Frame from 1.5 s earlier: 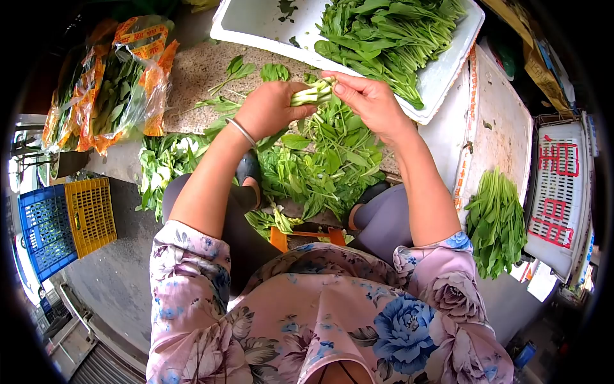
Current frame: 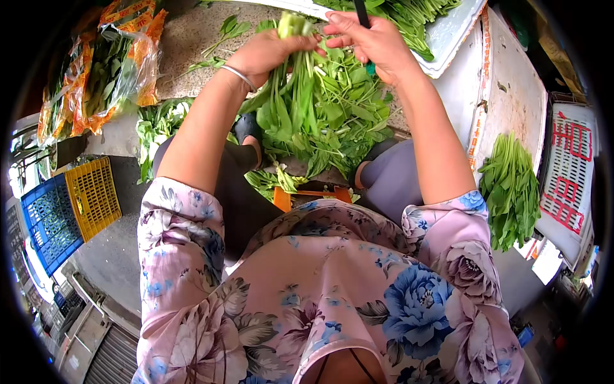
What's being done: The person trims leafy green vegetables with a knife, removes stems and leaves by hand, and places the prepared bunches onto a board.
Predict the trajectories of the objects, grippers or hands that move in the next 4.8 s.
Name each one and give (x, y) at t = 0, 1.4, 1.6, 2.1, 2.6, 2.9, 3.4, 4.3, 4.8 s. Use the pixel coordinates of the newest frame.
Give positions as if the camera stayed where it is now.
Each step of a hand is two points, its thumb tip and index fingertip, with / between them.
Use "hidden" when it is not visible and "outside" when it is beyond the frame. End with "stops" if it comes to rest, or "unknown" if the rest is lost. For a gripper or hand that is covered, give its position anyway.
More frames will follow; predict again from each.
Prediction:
small knife with green handle: (366, 34) hidden hidden hidden hidden hidden hidden hidden (522, 101)
thick bunch of leafy greens: (293, 72) (302, 37) (333, 32) (522, 184) (518, 211) (532, 218) (523, 206) hidden hidden
left hand: (314, 39)/(318, 41) (283, 2)/(299, 5) outside (361, 33)/(364, 36) (458, 95)/(453, 83) (518, 214)/(536, 190) (515, 235)/(538, 219) unknown
right hand: (335, 17)/(330, 18) (290, 64)/(311, 39) (326, 53)/(333, 32) (535, 172)/(536, 174) (518, 202)/(529, 191) (551, 159)/(545, 156) (527, 147)/(521, 150) (557, 173)/(552, 171) (507, 95)/(497, 92)

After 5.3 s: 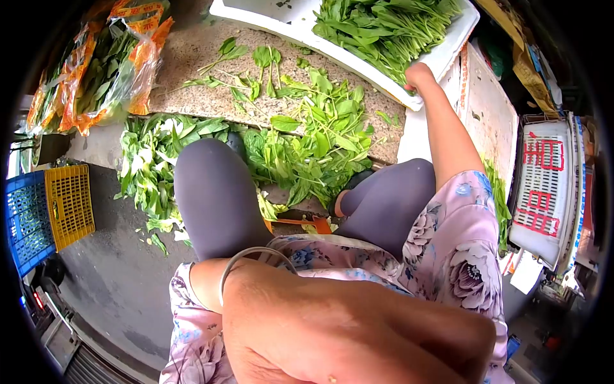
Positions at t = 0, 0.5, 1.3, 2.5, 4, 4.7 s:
small knife with green handle: hidden hidden (411, 73) hidden (408, 62) (388, 63)
small bunch of leafy green stalks: hidden hidden (351, 68) (320, 56) (344, 55) (322, 70)
left hand: outside (371, 48)/(377, 49) (377, 66)/(372, 64) (348, 46)/(343, 43) (353, 56)/(343, 47) (345, 51)/(339, 58)
right hand: (408, 72)/(405, 75) (425, 71)/(426, 74) (387, 61)/(382, 60) (400, 81)/(406, 89) (384, 52)/(381, 43) (362, 60)/(363, 56)

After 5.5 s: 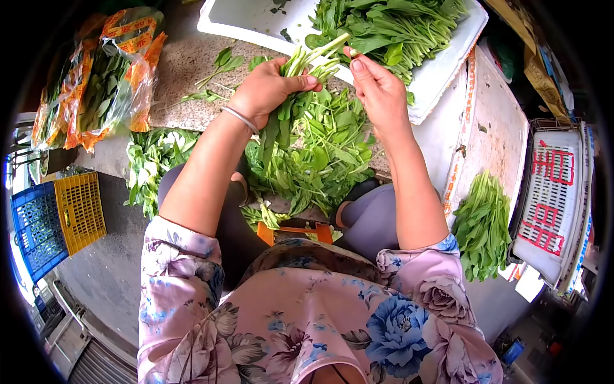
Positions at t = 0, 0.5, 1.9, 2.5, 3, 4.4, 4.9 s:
small knife with green handle: hidden hidden (348, 98) (373, 97) (396, 97) hidden hidden
small bunch of leafy green stalks: (288, 96) (277, 99) (292, 118) (288, 83) (315, 86) (294, 87) (285, 77)
left hand: (316, 76)/(314, 73) (309, 95)/(295, 82) (328, 99)/(328, 100) (314, 70)/(304, 70) (334, 90)/(330, 78) (311, 76)/(304, 76) (308, 67)/(300, 65)
right hand: (353, 62)/(344, 57) (338, 65)/(331, 69) (319, 96)/(318, 97) (406, 80)/(409, 82) (390, 57)/(363, 68) (393, 88)/(399, 87) (404, 65)/(407, 65)

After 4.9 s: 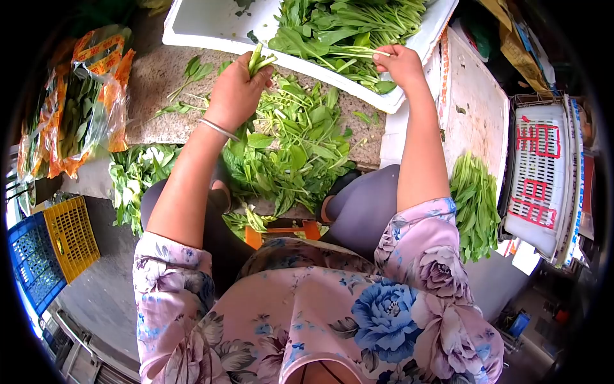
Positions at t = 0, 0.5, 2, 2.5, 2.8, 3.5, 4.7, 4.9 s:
small knife with green handle: hidden (364, 67) (326, 107) (341, 105) (348, 84) hidden hidden hidden
small bunch of leafy green stalks: (249, 82) (264, 74) (246, 125) (247, 121) (261, 132) (277, 119) (279, 99) (283, 100)
loose leafy green sprig: hidden hidden hidden hidden hidden hidden (388, 70) (378, 82)
left hand: (271, 68)/(264, 68) (272, 74)/(273, 69) (287, 90)/(288, 86) (281, 92)/(279, 92) (299, 115)/(292, 116) (293, 124)/(286, 121) (292, 105)/(281, 94) (295, 102)/(284, 89)
right hand: (373, 54)/(376, 53) (331, 72)/(333, 72) (295, 71)/(281, 80) (300, 70)/(304, 57) (321, 35)/(313, 33) (294, 64)/(299, 58) (392, 70)/(400, 72) (375, 83)/(384, 84)

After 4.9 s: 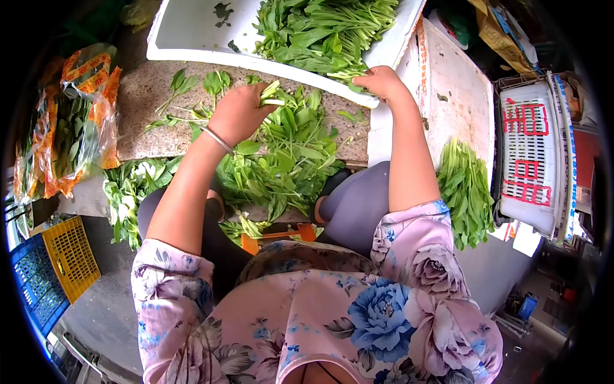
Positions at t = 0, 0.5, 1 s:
small knife with green handle: hidden (406, 85) (389, 67)
loose leafy green sprig: (357, 79) (390, 74) (374, 80)
left hand: (276, 105)/(265, 94) (276, 102)/(264, 90) (278, 96)/(266, 81)
right hand: (353, 79)/(363, 80) (388, 59)/(390, 66) (372, 71)/(377, 76)

